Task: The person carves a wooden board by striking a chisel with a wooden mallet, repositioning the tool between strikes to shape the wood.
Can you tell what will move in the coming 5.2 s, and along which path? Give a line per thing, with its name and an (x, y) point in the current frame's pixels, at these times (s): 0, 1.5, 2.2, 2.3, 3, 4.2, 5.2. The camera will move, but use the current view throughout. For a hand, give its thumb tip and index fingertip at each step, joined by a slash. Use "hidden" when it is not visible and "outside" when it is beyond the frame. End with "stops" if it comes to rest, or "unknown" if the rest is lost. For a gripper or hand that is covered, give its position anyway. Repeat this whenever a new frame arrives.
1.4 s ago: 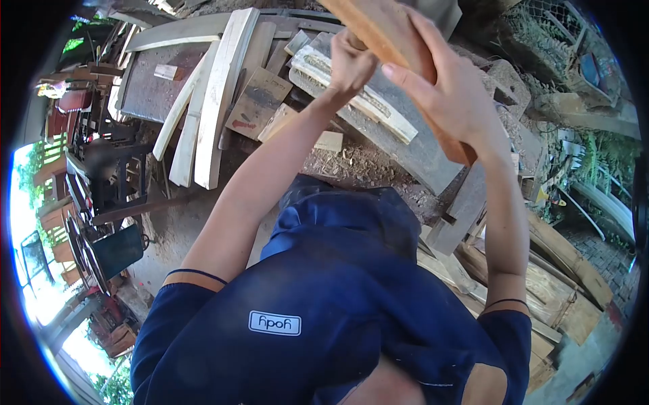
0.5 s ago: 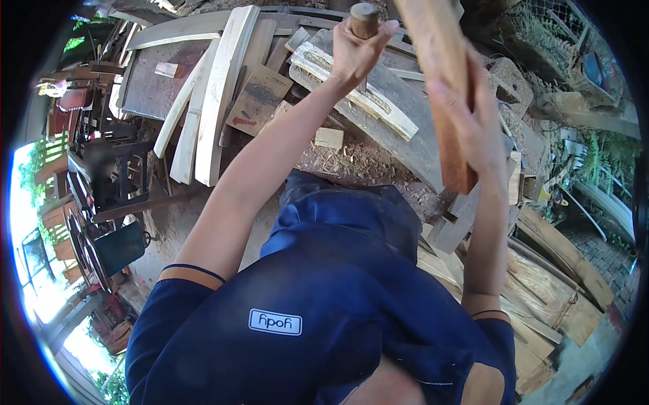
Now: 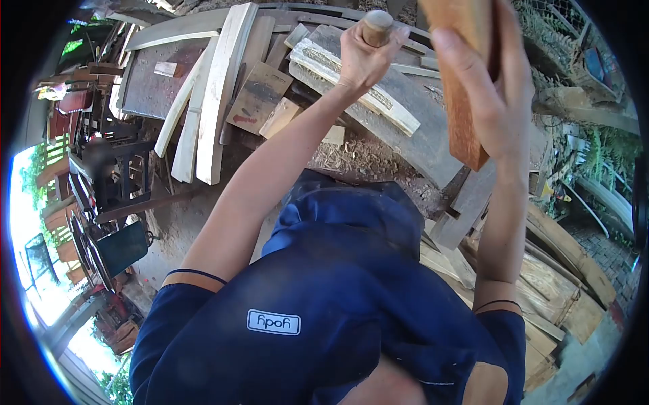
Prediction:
wood-handled chisel: (373, 38) (401, 54) (357, 38) (362, 42) (399, 50) (382, 48) (369, 46)
brown wooden block mallet: (463, 61) (480, 67) (454, 80) (454, 80) (490, 64) (430, 55) (453, 87)
left hand: (406, 34)/(395, 37) (426, 56)/(415, 49) (382, 8)/(371, 16) (388, 12)/(378, 21) (424, 50)/(417, 48) (421, 46)/(413, 42) (397, 21)/(385, 33)
right hand: (449, 11)/outside (465, 44)/outside (443, 95)/(467, 57) (442, 97)/(467, 58) (470, 51)/(498, 8) (421, 78)/(441, 19) (442, 107)/(470, 70)

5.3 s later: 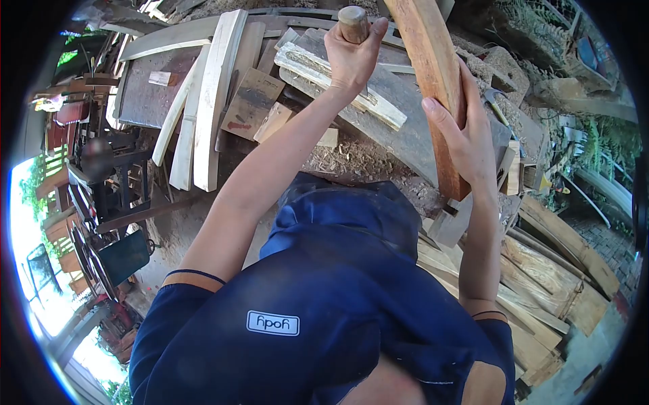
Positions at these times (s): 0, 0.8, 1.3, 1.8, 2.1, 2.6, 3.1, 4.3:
wood-handled chisel: (358, 49) (386, 59) (346, 47) (368, 40) (410, 57) (386, 49) (364, 37) (333, 38)
brown wooden block mallet: (439, 81) (433, 64) (440, 80) (442, 85) (479, 56) (437, 66) (449, 84) (451, 81)
left hand: (385, 21)/(373, 34) (422, 59)/(411, 53) (357, 11)/(347, 19) (401, 25)/(391, 33) (430, 57)/(422, 48) (421, 50)/(411, 43) (394, 21)/(384, 28) (352, 7)/(342, 16)
right hand: (426, 100)/(455, 61) (423, 93)/(455, 33) (426, 101)/(459, 54) (433, 107)/(460, 69) (489, 54)/(511, 14) (423, 88)/(450, 34) (437, 105)/(466, 67) (440, 106)/(469, 60)

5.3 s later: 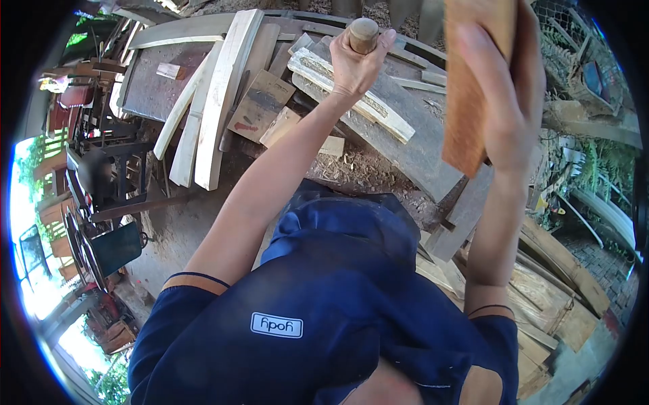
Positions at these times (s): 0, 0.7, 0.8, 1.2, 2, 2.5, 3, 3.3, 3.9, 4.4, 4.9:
wood-handled chisel: (362, 46) (331, 54) (318, 58) (352, 50) (392, 75) (332, 58) (271, 31) (254, 64) (285, 71) (301, 41) (318, 10)
brown wooden block mallet: (475, 61) (408, 68) (416, 79) (451, 91) (431, 70) (420, 96) (430, 127) (406, 132) (412, 148) (403, 147) (401, 101)
pale board with carved groove: (356, 94) (356, 94) (356, 94) (356, 94) (356, 94) (356, 94) (356, 94) (335, 92) (363, 72) (355, 84) (355, 84)
left hand: (392, 35)/(380, 42) (336, 27)/(330, 29) (309, 20)/(300, 30) (373, 23)/(364, 30) (433, 83)/(422, 70) (330, 26)/(325, 33) outside/(273, 6) (286, 72)/(297, 47) (292, 92)/(291, 88) (315, 56)/(323, 33) outside
right hand: (464, 32)/outside (386, 84)/(412, 34) (399, 90)/(424, 48) (439, 103)/(459, 69) (422, 96)/(449, 36) (411, 122)/(439, 74) (417, 147)/(450, 111) (389, 147)/(430, 123) (385, 163)/(434, 154) (377, 153)/(426, 151) (374, 112)/(416, 107)

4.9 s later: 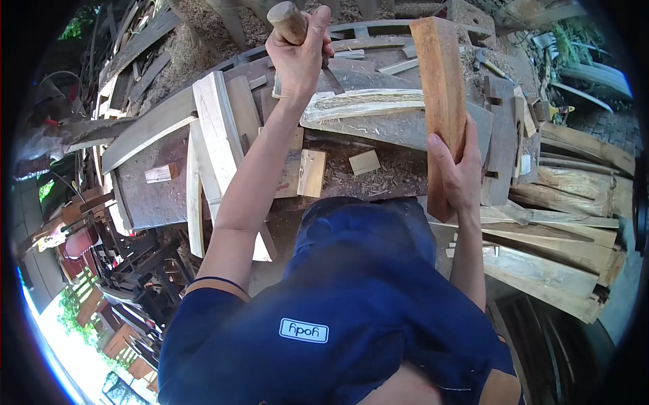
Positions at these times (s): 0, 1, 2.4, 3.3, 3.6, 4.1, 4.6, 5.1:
wood-handled chisel: (312, 49) (328, 49) (324, 57) (320, 82) (341, 64) (300, 65) (307, 66) (307, 67)
brown wooden block mallet: (445, 111) (447, 112) (395, 40) (408, 122) (407, 124) (408, 124) (414, 118) (423, 110)
left hand: (324, 14)/(318, 24) (357, 27)/(348, 42) (350, 81)/(337, 60) (343, 58)/(333, 70) (372, 54)/(357, 59) (317, 34)/(310, 44) stops
right hand: (432, 137)/(455, 109) (437, 134)/(456, 108) (374, 86)/(385, 10) (403, 139)/(424, 104) stops

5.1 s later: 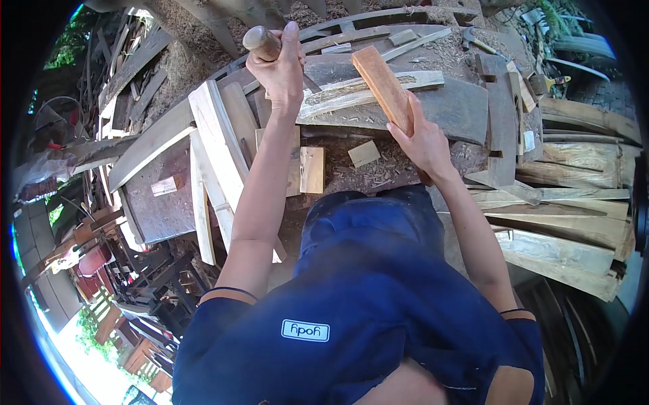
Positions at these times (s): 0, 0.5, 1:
brown wooden block mallet: (404, 85) (409, 62) (303, 35)
left hand: (293, 26)/(287, 39) (321, 34)/(313, 47) (332, 52)/(313, 49)

